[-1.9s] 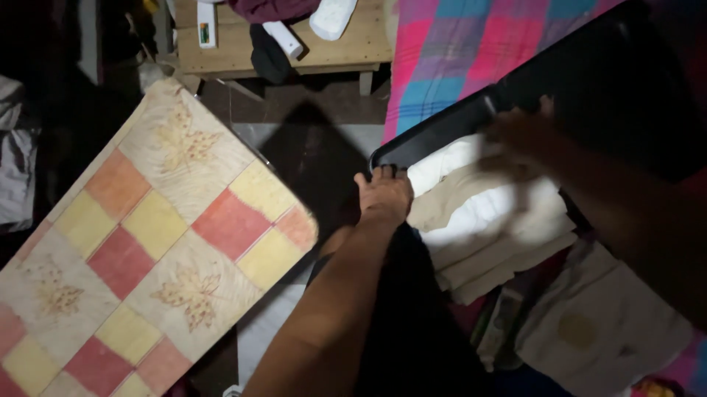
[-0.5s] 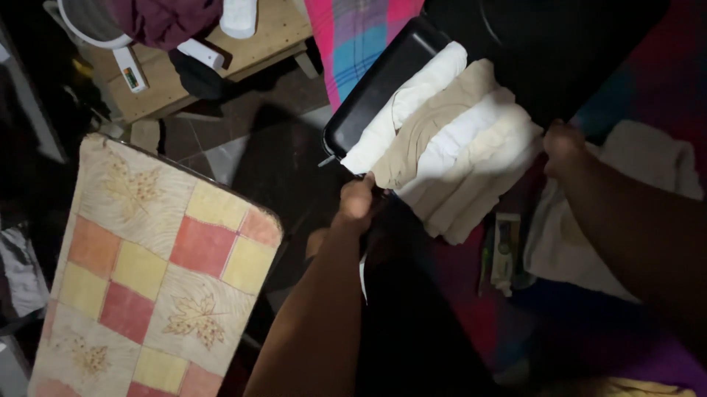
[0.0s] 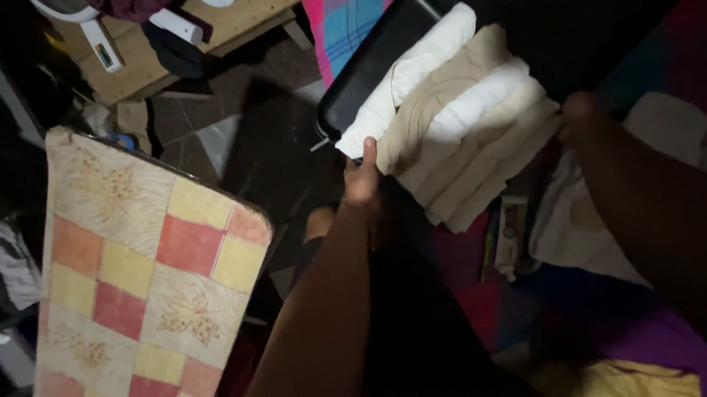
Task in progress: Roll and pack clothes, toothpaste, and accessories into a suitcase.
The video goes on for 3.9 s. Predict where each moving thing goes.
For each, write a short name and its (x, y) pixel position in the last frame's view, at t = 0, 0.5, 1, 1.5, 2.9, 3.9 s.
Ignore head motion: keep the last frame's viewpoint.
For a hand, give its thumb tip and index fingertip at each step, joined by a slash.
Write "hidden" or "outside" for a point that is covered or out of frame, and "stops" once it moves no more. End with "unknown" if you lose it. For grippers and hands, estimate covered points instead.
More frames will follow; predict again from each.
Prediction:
black hard-shell suitcase: (497, 66) (500, 69) (364, 31) (75, 295) (67, 351) (67, 351)
left hand: (371, 140)/(365, 140) (348, 147)/(359, 153) (148, 279)/(189, 282) outside outside outside
right hand: (587, 146)/(579, 147) (670, 110)/(658, 104) (537, 12)/outside (110, 212)/(105, 188) outside outside

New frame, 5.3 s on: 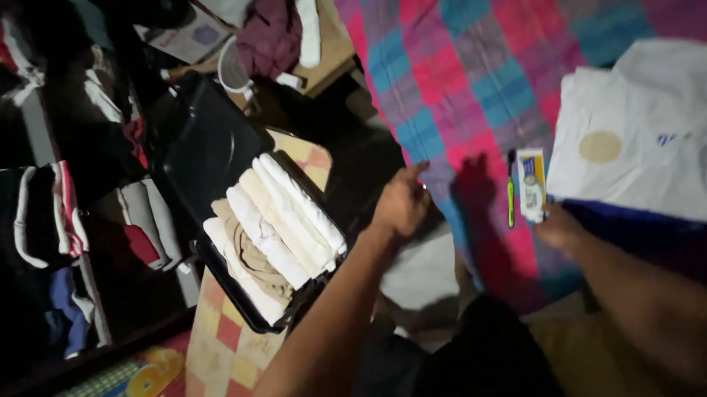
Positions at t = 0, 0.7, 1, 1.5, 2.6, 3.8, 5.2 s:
toothpaste tube: (531, 184) (536, 161) (531, 157) (283, 178) (113, 334) (163, 314) (201, 323)
left hand: (425, 193)/(425, 164) (422, 178)/(423, 149) (411, 177)/(408, 145) (241, 196)/(237, 183) (109, 383)/(118, 359) (95, 347)/(117, 333) (216, 350)/(210, 337)
right hand: (537, 225)/(537, 211) (531, 203)/(532, 195) (543, 178)/(547, 170) (335, 172)/(328, 162) (63, 313)/(60, 284) (192, 304)/(204, 295) (215, 360)/(226, 352)

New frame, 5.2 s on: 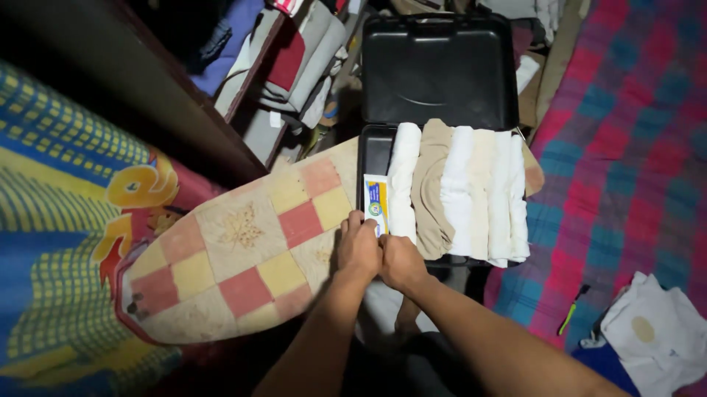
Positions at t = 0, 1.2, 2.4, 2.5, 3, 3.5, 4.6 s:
toothpaste tube: (376, 205) (364, 193) stops
green and black toothbrush: (572, 310) (572, 310) (595, 294) (604, 277) (552, 171) (401, 190) (366, 140)
left hand: (378, 242)/(375, 224) (489, 210)/(488, 199) (606, 234)/(611, 211) (602, 233)/(604, 211) (577, 177)/(567, 167) (412, 174)/(403, 168) (369, 156)/(370, 161)
right hand: (374, 250)/(381, 251) (545, 275)/(541, 267) (574, 304)/(574, 309) (583, 288)/(583, 295) (561, 206)/(560, 203) (443, 205)/(446, 200) (455, 199)/(454, 201)

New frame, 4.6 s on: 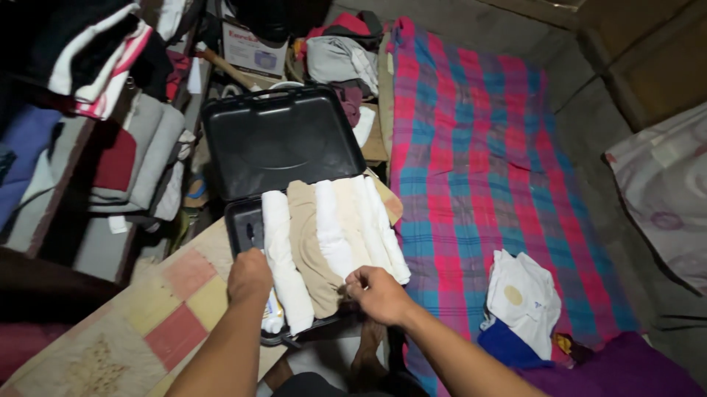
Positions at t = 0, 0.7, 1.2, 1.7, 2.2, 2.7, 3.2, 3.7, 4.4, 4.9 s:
black hard-shell suitcase: (298, 204) (298, 204) (312, 210) (306, 209) (297, 209) (298, 200) (299, 195) (319, 212) (325, 223) (318, 223)
green and black toothbrush: (251, 237) (255, 278) (255, 278) (255, 278) (255, 278) (255, 278) hidden hidden hidden hidden
left hand: (256, 261)/(258, 263) (213, 266)/(205, 278) (242, 233)/(229, 231) (273, 211)/(263, 201) (294, 197)/(287, 191) (301, 204)/(285, 187) (285, 200)/(269, 190) (213, 267)/(233, 250) (280, 336)/(284, 330) (291, 316)/(291, 316)
right hand: (349, 288)/(349, 288) (324, 249)/(321, 247) (381, 189)/(377, 187) (341, 147)/(351, 143) (341, 138)/(342, 131) (337, 130)/(329, 117) (348, 114)/(338, 88) (399, 155)/(383, 134) (433, 255)/(416, 241) (397, 263)/(414, 244)

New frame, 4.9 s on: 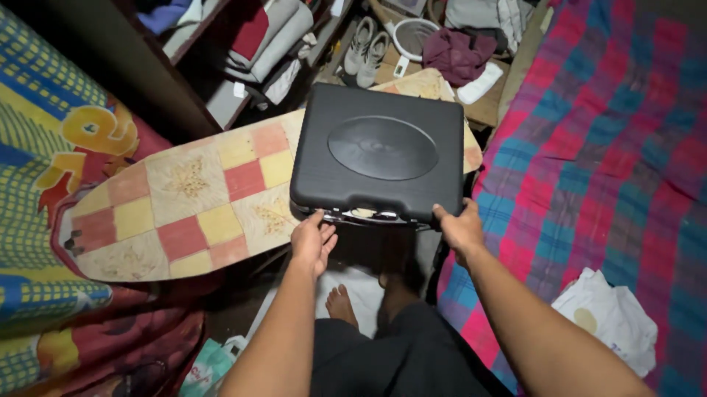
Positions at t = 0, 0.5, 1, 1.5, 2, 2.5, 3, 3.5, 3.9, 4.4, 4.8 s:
left hand: (321, 211)/(322, 215) (333, 218)/(333, 218) (335, 220)/(335, 219) (336, 217)/(331, 215) (329, 213)/(340, 216) (325, 211)/(340, 215) (355, 221)/(343, 222) (353, 213)/(353, 210) (349, 214)/(350, 216) (367, 218)/(363, 210) (372, 213)/(373, 215)
right hand: (438, 205)/(464, 200) (438, 209)/(459, 204) (396, 234)/(385, 209) (379, 247)/(359, 213) (370, 245)/(357, 211) (373, 240)/(357, 214) (378, 225)/(361, 208) (379, 230)/(364, 210) (380, 236)/(360, 207) (382, 230)/(367, 204) (372, 232)/(366, 203)

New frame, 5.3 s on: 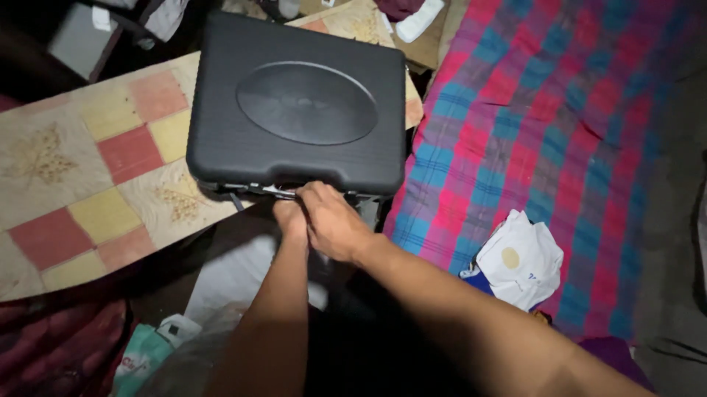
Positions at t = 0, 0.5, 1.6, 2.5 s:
black hard-shell suitcase: (300, 110) (298, 115) (347, 66) outside
left hand: (304, 188)/(306, 190) (292, 190)/(304, 186) (316, 96)/(335, 106) outside
right hand: (310, 217)/(296, 190) (311, 223)/(297, 196) (346, 130)/(332, 73) outside

